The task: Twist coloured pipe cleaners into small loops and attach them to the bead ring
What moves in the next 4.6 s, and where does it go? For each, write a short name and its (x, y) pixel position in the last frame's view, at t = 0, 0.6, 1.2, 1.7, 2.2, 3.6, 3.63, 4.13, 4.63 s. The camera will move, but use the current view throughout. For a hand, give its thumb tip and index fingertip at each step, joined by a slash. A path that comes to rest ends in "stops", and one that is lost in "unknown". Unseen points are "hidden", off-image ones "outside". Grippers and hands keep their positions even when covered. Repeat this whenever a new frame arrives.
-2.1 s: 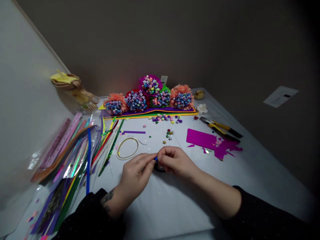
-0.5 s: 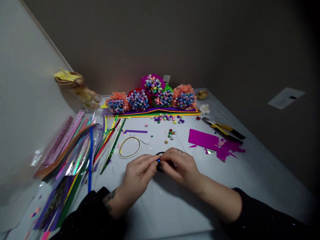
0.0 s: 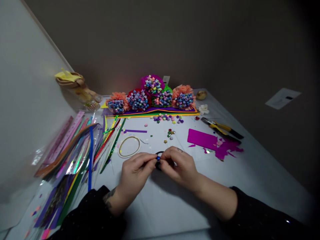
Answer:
small blue foil star: (158, 159) (158, 158) (158, 157) (159, 161) (158, 159) (158, 159) (158, 159) (158, 162) (184, 128)
left hand: (154, 160)/(158, 158) (154, 162)/(158, 159) (154, 161)/(158, 156) (156, 164)/(161, 159) (156, 163)/(158, 158) (153, 161)/(157, 159) (153, 161)/(157, 159) (153, 161)/(156, 160) (151, 156)/(152, 151)
right hand: (164, 160)/(162, 164) (163, 159)/(160, 162) (163, 159)/(159, 162) (163, 161)/(160, 165) (163, 162)/(161, 165) (163, 161)/(160, 164) (163, 161)/(160, 163) (160, 164)/(159, 164) (184, 128)/(185, 128)

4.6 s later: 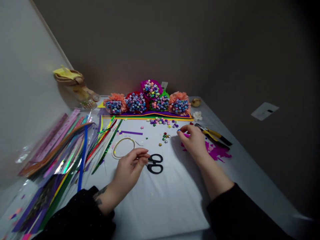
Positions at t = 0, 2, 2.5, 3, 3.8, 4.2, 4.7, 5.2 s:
small blue foil star: (178, 132) (165, 130) stops
shiny green paper strip: (108, 146) (108, 146) (108, 146) (110, 141) (149, 159) (175, 134) (159, 170) (152, 153)
shiny green paper strip: hidden hidden hidden hidden (133, 137) (107, 157) stops
left hand: (146, 158)/(147, 153) (100, 142)/(105, 139) (103, 141)/(106, 140) (105, 140)/(106, 141) (144, 160)/(146, 160) (106, 137)/(106, 135) (159, 176)/(161, 166) (141, 155)/(143, 152)

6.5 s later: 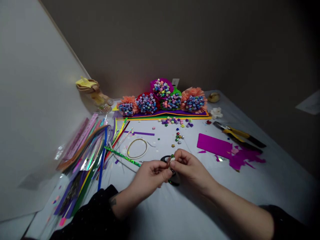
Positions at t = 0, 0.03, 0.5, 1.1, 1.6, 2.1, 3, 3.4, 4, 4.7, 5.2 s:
shiny green paper strip: (171, 164) (172, 164) (169, 165) (167, 169) (167, 173) (167, 178) (167, 174) (166, 169) (168, 169) (168, 165) (169, 163)
left hand: (173, 172)/(173, 175) (173, 171)/(173, 173) (165, 166)/(166, 170) (163, 166)/(165, 167) (161, 162)/(160, 167) (153, 153)/(153, 157) (157, 162)/(160, 164) (157, 163)/(161, 165) (160, 165)/(163, 166) (163, 167)/(165, 170) (167, 167)/(167, 169)
right hand: (171, 163)/(176, 164) (171, 162)/(176, 164) (169, 164)/(172, 161) (168, 169)/(168, 169) (170, 172)/(162, 171) (174, 196)/(167, 195) (163, 178)/(168, 188) (163, 175)/(166, 182) (163, 172)/(169, 175) (165, 167)/(173, 173) (166, 167)/(175, 170)

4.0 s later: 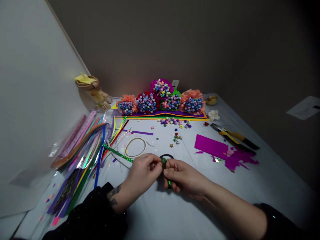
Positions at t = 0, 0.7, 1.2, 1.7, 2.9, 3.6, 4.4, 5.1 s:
shiny green paper strip: (166, 168) (166, 164) (167, 162) (166, 164) (175, 163) (164, 154) (173, 158) (177, 160)
left hand: (158, 164)/(161, 166) (161, 166)/(163, 169) (165, 166)/(165, 168) (163, 167)/(165, 170) (164, 173)/(168, 179) (164, 165)/(163, 170) (163, 168)/(166, 172) (164, 165)/(165, 170)
right hand: (161, 170)/(167, 174) (164, 165)/(171, 172) (165, 165)/(173, 169) (168, 165)/(173, 168) (194, 138)/(196, 143) (170, 165)/(171, 166) (168, 159)/(171, 164) (167, 166)/(168, 165)

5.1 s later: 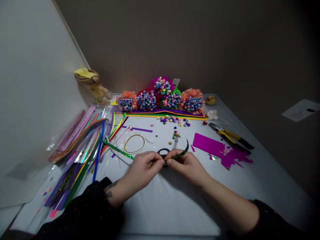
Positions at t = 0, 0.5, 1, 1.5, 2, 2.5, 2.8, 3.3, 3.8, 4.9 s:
shiny green paper strip: (176, 157) (176, 156) (171, 156) (170, 153) (170, 153) (168, 152) (169, 153) (173, 153) (167, 156) (168, 151)
right hand: (165, 162)/(167, 161) (166, 158)/(169, 162) (165, 163)/(165, 158) (165, 161)/(172, 164) (164, 163)/(172, 165) (165, 162)/(168, 161) (165, 165)/(167, 162) (163, 163)/(167, 163) (163, 163)/(169, 167) (163, 164)/(171, 166)

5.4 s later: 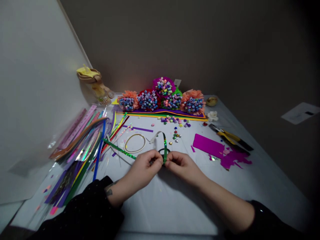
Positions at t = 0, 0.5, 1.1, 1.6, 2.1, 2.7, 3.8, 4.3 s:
right hand: (163, 164)/(169, 166) (162, 165)/(168, 165) (165, 166)/(170, 166) (162, 168)/(169, 170) (165, 168)/(170, 169) (169, 164)/(173, 167) (165, 165)/(173, 168) (166, 164)/(171, 168)

